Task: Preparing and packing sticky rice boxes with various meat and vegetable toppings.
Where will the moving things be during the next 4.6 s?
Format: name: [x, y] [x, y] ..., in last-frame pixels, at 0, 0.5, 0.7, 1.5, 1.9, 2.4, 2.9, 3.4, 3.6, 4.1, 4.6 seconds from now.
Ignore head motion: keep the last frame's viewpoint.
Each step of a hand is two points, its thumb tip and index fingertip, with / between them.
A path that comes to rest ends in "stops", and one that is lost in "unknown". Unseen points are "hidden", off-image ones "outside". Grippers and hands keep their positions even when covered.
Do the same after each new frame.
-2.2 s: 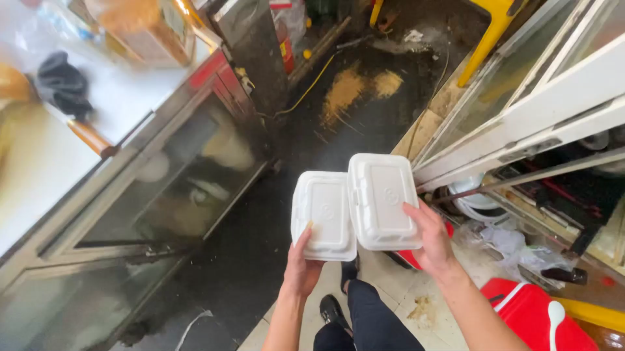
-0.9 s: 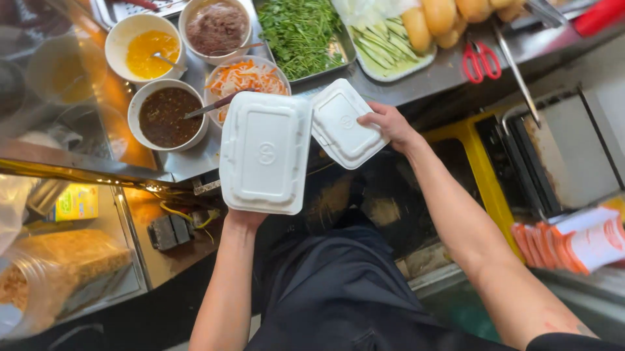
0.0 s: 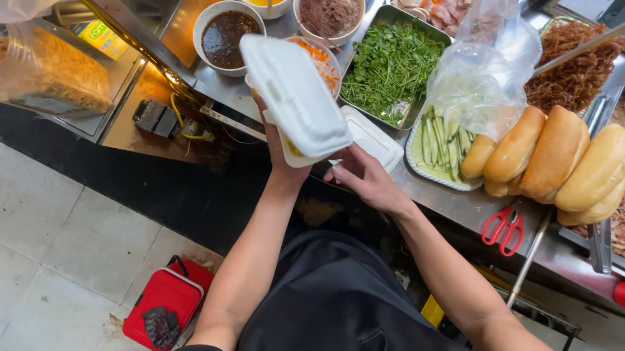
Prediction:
white foam box with yellow sticky rice: [293, 100] [272, 84] [241, 70] [224, 61] [231, 51] [248, 9] [247, 6] [247, 11] [249, 13] [236, 41] [319, 69]
metal pate spoon: [327, 44] [327, 44] [327, 44] [303, 23] [342, 39] [306, 27] [297, 41] [335, 15] [320, 52] [361, 12] hidden
left hand: [246, 102]/[281, 77] [202, 87]/[259, 93] [194, 90]/[236, 84] [186, 91]/[213, 75] [196, 80]/[221, 66] [224, 47]/[251, 30] [222, 43]/[256, 25] [215, 53]/[255, 35] [209, 54]/[252, 34] [194, 75]/[227, 59] [261, 77]/[293, 67]
right hand: [335, 169]/[327, 143] [330, 101]/[323, 115] [323, 78]/[320, 75] [314, 39]/[313, 33] [361, 40]/[352, 41] [327, 85]/[322, 63] [350, 68]/[342, 62] [369, 48]/[362, 36] [352, 99]/[347, 86] [403, 26]/[394, 27] [407, 85]/[417, 70]

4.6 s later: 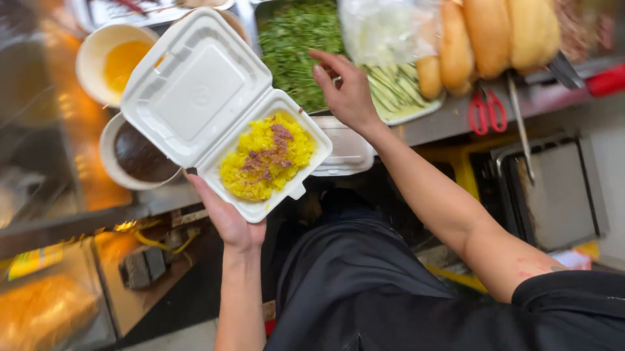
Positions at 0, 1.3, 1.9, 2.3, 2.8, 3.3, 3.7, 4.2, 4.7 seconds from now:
white foam box with yellow sticky rice: [229, 125] [427, 93] [431, 102] [436, 101] [446, 95] [449, 84] [392, 116] [289, 73] [307, 51]
red squeeze bottle: [605, 81] outside [624, 140] outside outside outside outside stops
red-handled scissors: [485, 105] [485, 105] [485, 105] [485, 105] [485, 105] [485, 105] [485, 105] [476, 111] [507, 144]
left hand: [188, 179]/[206, 140] [400, 119]/[412, 101] [403, 128]/[401, 108] [400, 123]/[420, 105] [412, 116]/[430, 98] [432, 111]/[437, 88] [379, 152]/[380, 121] [255, 103]/[259, 76] [271, 54]/[292, 73]
right hand: [311, 72]/[309, 52] outside [583, 148]/outside outside outside outside/[595, 74] outside/[603, 65] [466, 118]/[476, 96] [495, 165]/[498, 144]

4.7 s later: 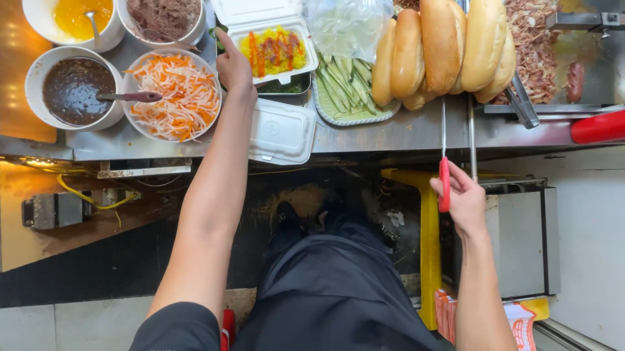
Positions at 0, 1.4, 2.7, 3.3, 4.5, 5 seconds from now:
white foam box with yellow sticky rice: [266, 34] [255, 49] [255, 49] [261, 48] [205, 78] [106, 163]
red-handled scissors: [444, 161] [414, 131] [291, 105] [364, 122] [340, 92] [340, 92]
metal tongs: [520, 100] [520, 100] [520, 100] [520, 100] [533, 75] [378, 41]
cucumber slice: hidden hidden [253, 67] [267, 67] [226, 114] [136, 194]
left hand: [222, 28]/[250, 54] [358, 96]/[357, 92] [233, 71]/[235, 68] [235, 57]/[231, 79] [172, 126]/[199, 98] [71, 234]/[103, 185]
right hand: [433, 182]/[443, 162] [410, 163]/[409, 130] [302, 113]/[288, 125] [359, 144]/[376, 125] [535, 103]/[553, 101] [405, 77]/[410, 56]

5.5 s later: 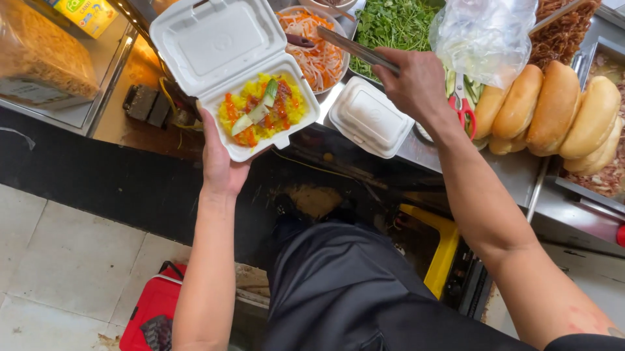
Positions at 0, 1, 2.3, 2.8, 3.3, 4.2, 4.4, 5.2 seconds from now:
white foam box with yellow sticky rice: [239, 74] [243, 64] [269, 16] outside outside outside outside outside
metal tongs: [361, 53] [385, 38] [420, 22] outside outside outside [501, 1] outside
cucumber slice: [256, 110] [262, 92] [274, 66] [268, 54] [282, 34] [290, 34] [298, 33] [298, 28]
clump of pickled carrot and radish: hidden [301, 18] [294, 42] [287, 30] [301, 15] [328, 11] [336, 13] [337, 9]
pale pork roll slice: hidden hidden hidden hidden outside [305, 26] [312, 26] [314, 21]
left hand: [199, 113]/[231, 90] [205, 98]/[242, 80] [229, 55]/[265, 38] [223, 41]/[253, 23] [236, 16]/[266, 2] [259, 1]/outside outside outside
right hand: [374, 69]/[377, 52] [422, 73]/[426, 41] [439, 68]/[445, 33] outside outside [515, 20]/[526, 10] [502, 21]/[512, 10] outside

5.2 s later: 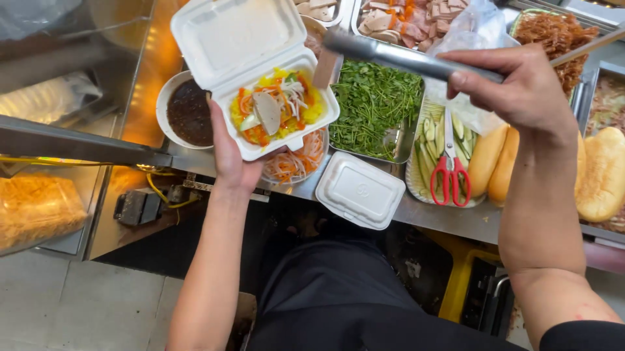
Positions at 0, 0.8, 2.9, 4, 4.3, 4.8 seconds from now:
white foam box with yellow sticky rice: [257, 70] [229, 90] [266, 51] [287, 58] [277, 51] [288, 29]
metal tongs: [410, 60] [368, 10] hidden hidden hidden hidden
cucumber slice: [251, 122] [227, 141] [249, 112] [266, 116] [259, 110] [273, 91]
clump of pickled carrot and radish: [290, 97] [275, 105] hidden hidden hidden hidden
pale pork roll slice: [268, 112] [244, 131] [267, 104] [284, 109] [278, 103] [291, 81]
pink ham strip: [325, 68] [265, 112] [287, 92] [304, 98] [298, 90] [311, 68]
pale pork roll slice: hidden hidden [310, 82] [326, 92] [319, 82] [332, 58]
left hand: [206, 103]/[241, 78] [182, 126]/[217, 98] [207, 86]/[248, 65] [227, 89]/[266, 68] [221, 82]/[264, 64] [231, 67]/[276, 49]
right hand: [452, 79]/[441, 56] [383, 24]/[381, 5] outside outside outside unknown

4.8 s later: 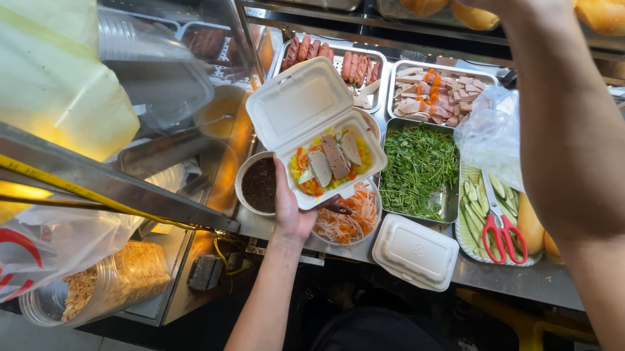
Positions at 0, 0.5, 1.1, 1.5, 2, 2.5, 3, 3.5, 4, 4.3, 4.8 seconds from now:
white foam box with yellow sticky rice: [315, 132] [291, 148] [276, 178] [282, 184] [287, 194] [290, 225] [271, 262] [233, 282] [226, 303] [225, 308] [220, 307]
metal tongs: hidden [358, 176] [384, 205] [377, 230] [400, 227] [385, 251] [435, 187] [415, 214] stops
sauce ladle with brown handle: [337, 208] [337, 208] [337, 208] [337, 208] [337, 208] [337, 208] [337, 208] [291, 203] [269, 167] [289, 151] [333, 230]
pink ham strip: [335, 157] [320, 169] [300, 184] [304, 195] [310, 208] [304, 244] [299, 279] [269, 286] [258, 300] [257, 301] hidden
clump of shredded chicken: hidden [300, 181] [299, 204] [306, 213] [312, 223] [318, 252] [303, 286] [271, 293] [267, 306] [265, 305] [262, 302]
left hand: [275, 161]/[306, 145] [253, 182]/[290, 161] [240, 216]/[274, 188] [244, 221]/[282, 193] [248, 239]/[279, 204] [264, 280]/[289, 239] [247, 324]/[265, 278] outside/[230, 304] outside/[226, 322] outside/[227, 325] outside/[234, 314]

